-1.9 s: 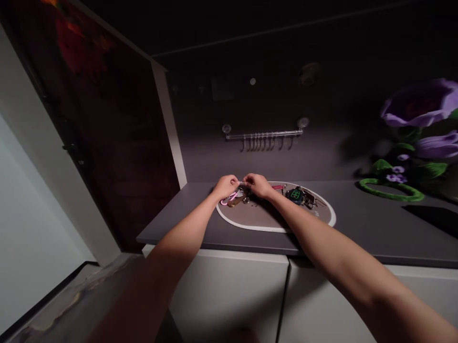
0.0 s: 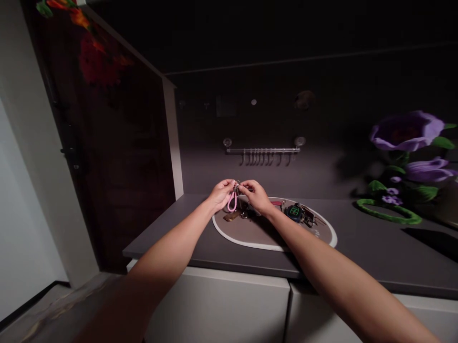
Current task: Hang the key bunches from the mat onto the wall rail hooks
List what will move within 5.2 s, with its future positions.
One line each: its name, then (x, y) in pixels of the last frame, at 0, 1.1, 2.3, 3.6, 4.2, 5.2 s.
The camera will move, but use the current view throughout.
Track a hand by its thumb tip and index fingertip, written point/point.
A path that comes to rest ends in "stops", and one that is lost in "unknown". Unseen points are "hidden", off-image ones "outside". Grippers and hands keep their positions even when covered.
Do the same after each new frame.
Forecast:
key bunch with pink loop: (233, 198) (240, 168) (242, 174) stops
key bunch with brown tag: (234, 215) (234, 215) (234, 215) (241, 207) (239, 203) (237, 198)
left hand: (236, 180)/(234, 183) (234, 188)/(234, 193) (236, 191)/(236, 195) (239, 205)/(242, 199) (235, 192)/(239, 194) (238, 191)/(239, 192)
right hand: (240, 186)/(239, 187) (247, 159)/(246, 160) (245, 173)/(246, 170) (249, 201)/(245, 200) (247, 199)/(244, 199) (246, 194)/(244, 189)

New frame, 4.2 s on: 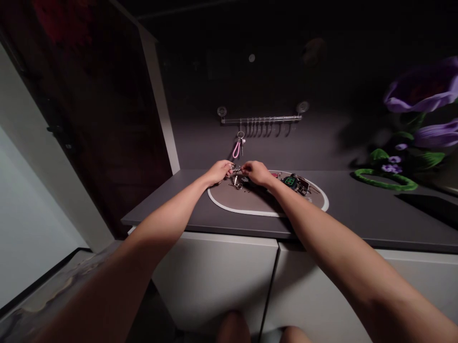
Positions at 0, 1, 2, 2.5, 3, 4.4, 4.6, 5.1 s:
key bunch with brown tag: (235, 175) (233, 170) (233, 170) (241, 164) (243, 145) stops
right hand: (244, 172)/(241, 171) (242, 166)/(240, 160) (239, 163)/(242, 164) (244, 154)/(246, 158) (253, 128)/(251, 131) (252, 134)/(252, 134) (253, 137)/(253, 135) (253, 145)/(253, 142)

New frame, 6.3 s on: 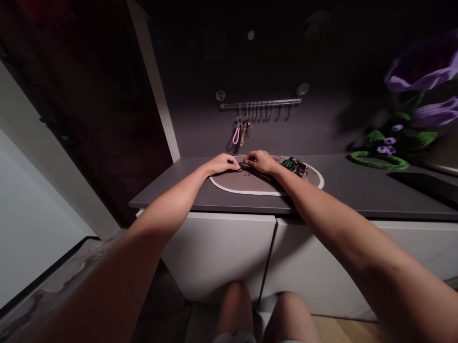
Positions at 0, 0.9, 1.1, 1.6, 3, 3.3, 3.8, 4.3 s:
small silver key bunch: (241, 167) (237, 159) (238, 159) (241, 157) (250, 124) stops
left hand: (240, 168)/(239, 169) (240, 153)/(237, 154) (239, 152)/(237, 153) (240, 151)/(240, 152) (239, 160)/(240, 163) (239, 160)/(240, 164) (238, 160)/(239, 163) (237, 164)/(238, 162)
right hand: (246, 161)/(244, 162) (238, 158)/(239, 158) (238, 156)/(240, 157) (243, 151)/(245, 153) (255, 111)/(256, 115) (254, 113)/(254, 116) (254, 120)/(255, 121) unknown

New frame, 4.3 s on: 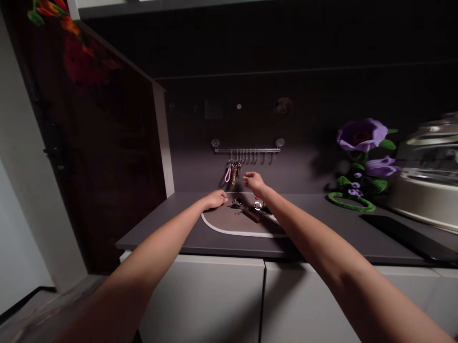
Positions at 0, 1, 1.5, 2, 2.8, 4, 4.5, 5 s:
black-headed key bunch: (235, 203) (235, 203) (235, 200) (234, 196) (238, 196) (244, 167) stops
left hand: (227, 202)/(228, 200) (238, 203)/(238, 205) (236, 194)/(235, 195) (234, 189)/(233, 191) (237, 191)/(236, 193) (235, 194)/(237, 197) stops

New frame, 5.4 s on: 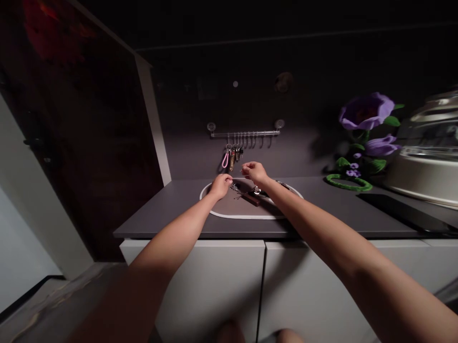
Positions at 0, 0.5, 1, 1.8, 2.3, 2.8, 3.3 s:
left hand: (230, 181)/(233, 180) (233, 184)/(237, 182) (234, 185)/(233, 187) (231, 180)/(233, 184) (233, 175)/(235, 175) (234, 174)/(235, 174) (236, 174)/(237, 174)
right hand: (244, 167)/(241, 168) (244, 182)/(240, 181) (243, 182)/(240, 182) (241, 183)/(239, 183) (239, 177)/(237, 179) (236, 175)/(237, 176) (238, 173)/(239, 174)

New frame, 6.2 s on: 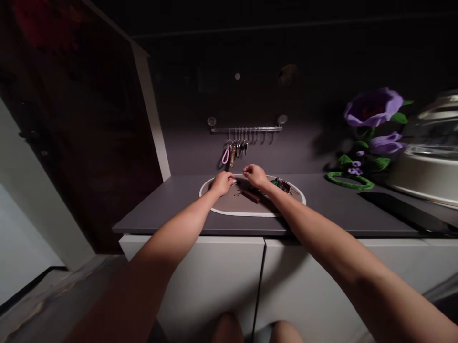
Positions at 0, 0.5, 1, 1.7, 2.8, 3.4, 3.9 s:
small dark key on ring: hidden (238, 183) (238, 183) (234, 178) (237, 174) (238, 172) (245, 164)
left hand: (235, 181)/(235, 178) (236, 183)/(235, 184) (234, 181)/(233, 184) (230, 173)/(232, 176) (229, 170)/(231, 174) (233, 172)/(236, 177) (236, 178)/(238, 177)
right hand: (245, 173)/(243, 172) (244, 178)/(241, 178) (244, 179)/(241, 179) (239, 177)/(238, 175) (240, 171)/(239, 171) (241, 167)/(240, 168) (246, 160)/(246, 163)

